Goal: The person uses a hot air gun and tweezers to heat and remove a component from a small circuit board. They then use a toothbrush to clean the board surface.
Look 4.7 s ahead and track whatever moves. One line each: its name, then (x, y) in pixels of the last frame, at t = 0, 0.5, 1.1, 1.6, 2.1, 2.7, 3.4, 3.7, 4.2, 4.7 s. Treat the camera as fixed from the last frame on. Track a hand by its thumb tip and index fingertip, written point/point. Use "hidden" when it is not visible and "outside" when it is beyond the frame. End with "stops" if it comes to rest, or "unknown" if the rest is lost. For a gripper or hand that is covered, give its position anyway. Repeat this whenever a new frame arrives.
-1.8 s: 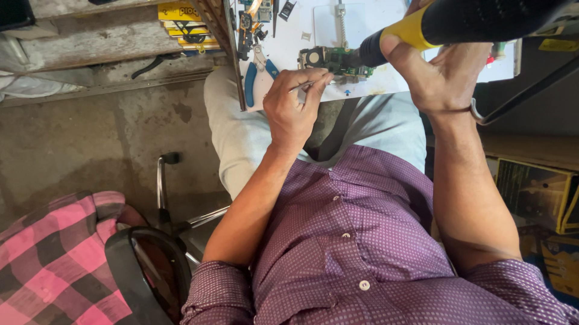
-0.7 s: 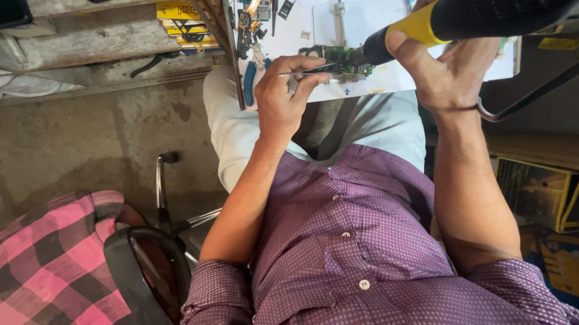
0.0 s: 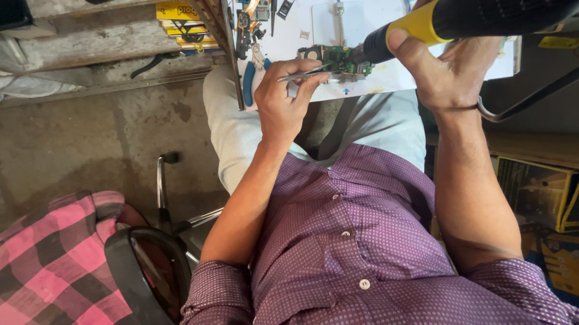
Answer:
silver metal tweezers: (307, 73) (306, 74) (302, 68) (304, 66) (299, 64) (287, 80) (306, 88) (310, 86) stops
left hand: (324, 75)/(312, 66) (323, 72)/(313, 67) (319, 70)/(307, 60) (322, 64)/(313, 61) (319, 63)/(306, 61) (305, 79)/(287, 76) (322, 82)/(308, 79) (325, 81)/(312, 81) stops
right hand: (396, 38)/(420, 20) (395, 38)/(419, 23) (398, 41)/(421, 24) (401, 38)/(428, 21) (403, 36)/(434, 17) (407, 37)/(438, 21) (395, 44)/(431, 19) (401, 45)/(436, 19) (399, 46)/(435, 18) (395, 43)/(431, 20)

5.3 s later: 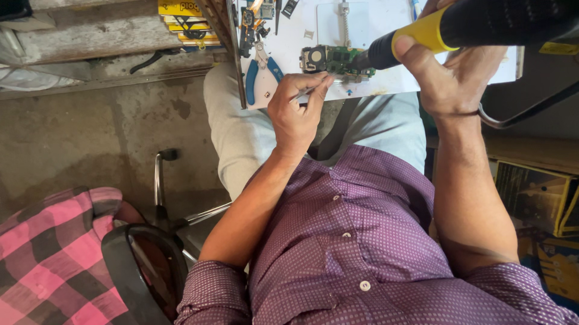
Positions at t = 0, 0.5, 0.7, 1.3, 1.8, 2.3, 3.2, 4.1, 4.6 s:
black and yellow hot air gun: (447, 27) (447, 27) (449, 27) (453, 27) (456, 27) (464, 26) (507, 49) (536, 92) (535, 101)
silver metal tweezers: (312, 88) (308, 87) (307, 87) (307, 90) (308, 105) (304, 118) (306, 116) (272, 90) (284, 39)
left hand: (329, 80)/(316, 82) (327, 79)/(315, 80) (325, 78)/(312, 79) (326, 81)/(313, 83) (321, 102)/(307, 104) (322, 116)/(309, 111) (322, 116)/(309, 108) (281, 91)/(266, 89) (285, 52)/(274, 49)
right hand: (402, 43)/(434, 25) (402, 43)/(432, 26) (403, 41)/(431, 24) (409, 43)/(437, 25) (410, 40)/(445, 22) (419, 42)/(466, 7) (475, 52)/(543, 15) (524, 90)/(549, 80) (519, 101)/(563, 86)

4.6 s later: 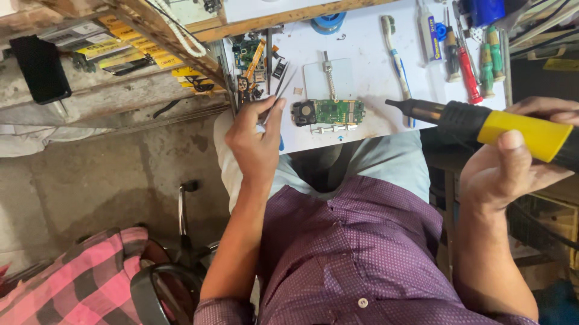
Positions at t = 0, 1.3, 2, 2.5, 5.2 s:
black and yellow hot air gun: (525, 135) (568, 144) outside outside hidden
silver metal tweezers: (276, 97) (286, 73) stops
left hand: (281, 103)/(270, 102) outside/(565, 182) outside/(567, 150) (577, 146)/(563, 86) (352, 186)/(355, 171)
right hand: (507, 137)/(551, 121) (533, 164)/outside (538, 189)/outside (559, 119)/outside unknown

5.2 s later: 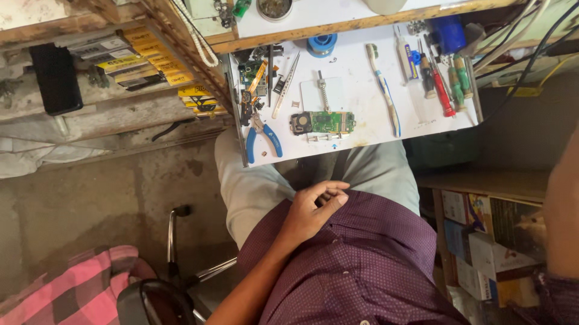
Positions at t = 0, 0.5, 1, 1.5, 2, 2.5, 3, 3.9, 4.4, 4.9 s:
white and blue toothbrush: (385, 88) (385, 88) (385, 88) (385, 88) (383, 86) (413, 83) outside outside hidden hidden
left hand: (345, 196)/(348, 183) (351, 207)/(352, 196) outside/(459, 322) outside (402, 310)/(433, 288) (266, 151)/(264, 147) (280, 149)/(276, 145) (280, 141)/(276, 136) (298, 138)/(299, 110) (283, 127)/(279, 107)

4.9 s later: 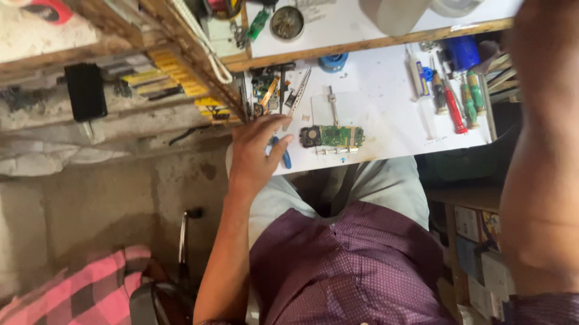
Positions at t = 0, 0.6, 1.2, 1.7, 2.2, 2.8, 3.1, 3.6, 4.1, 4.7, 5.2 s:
silver metal tweezers: (297, 97) (297, 97) (297, 97) (297, 97) (291, 85) (312, 127) (327, 113) (328, 94) (327, 93) (310, 125) (307, 138)
white and blue toothbrush: hidden (431, 135) (413, 135) (407, 137) (398, 141) (407, 137) (409, 138) (396, 137) (382, 128) (406, 120) (385, 133)
left hand: (292, 139)/(289, 120) (309, 155)/(313, 127) (263, 123)/(258, 117) (299, 111)/(288, 106) (299, 90)/(289, 91) (323, 137)/(318, 121) (340, 124)/(332, 106) (341, 120)/(333, 92) (343, 118)/(330, 89) (309, 134)/(312, 119) (304, 143)/(309, 135)

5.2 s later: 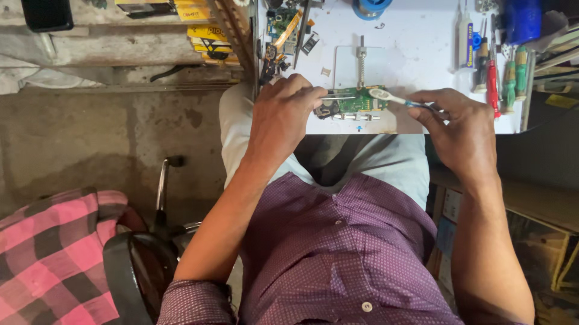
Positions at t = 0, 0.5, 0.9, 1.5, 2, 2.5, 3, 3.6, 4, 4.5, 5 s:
white and blue toothbrush: (418, 106) (418, 107) (424, 97) (421, 97) (421, 94) (423, 95) (419, 101) (412, 99) (418, 93) (433, 97) (406, 100)
left hand: (317, 102)/(324, 94) (313, 103)/(324, 94) (314, 102)/(324, 93) (314, 103)/(325, 93) (315, 102)/(324, 92) (314, 102)/(324, 93) (313, 101)/(325, 91) (314, 101)/(326, 91) (314, 100)/(325, 91) (314, 101)/(325, 91) (329, 115)/(321, 92)
right hand: (411, 111)/(414, 95) (405, 108)/(404, 102) (408, 105)/(403, 102) (407, 102)/(403, 102) (402, 101)/(397, 96) (411, 100)/(405, 98) (410, 103)/(402, 96) (404, 102)/(395, 97) (404, 102)/(396, 96) (395, 108)/(406, 73) (382, 120)/(391, 70)

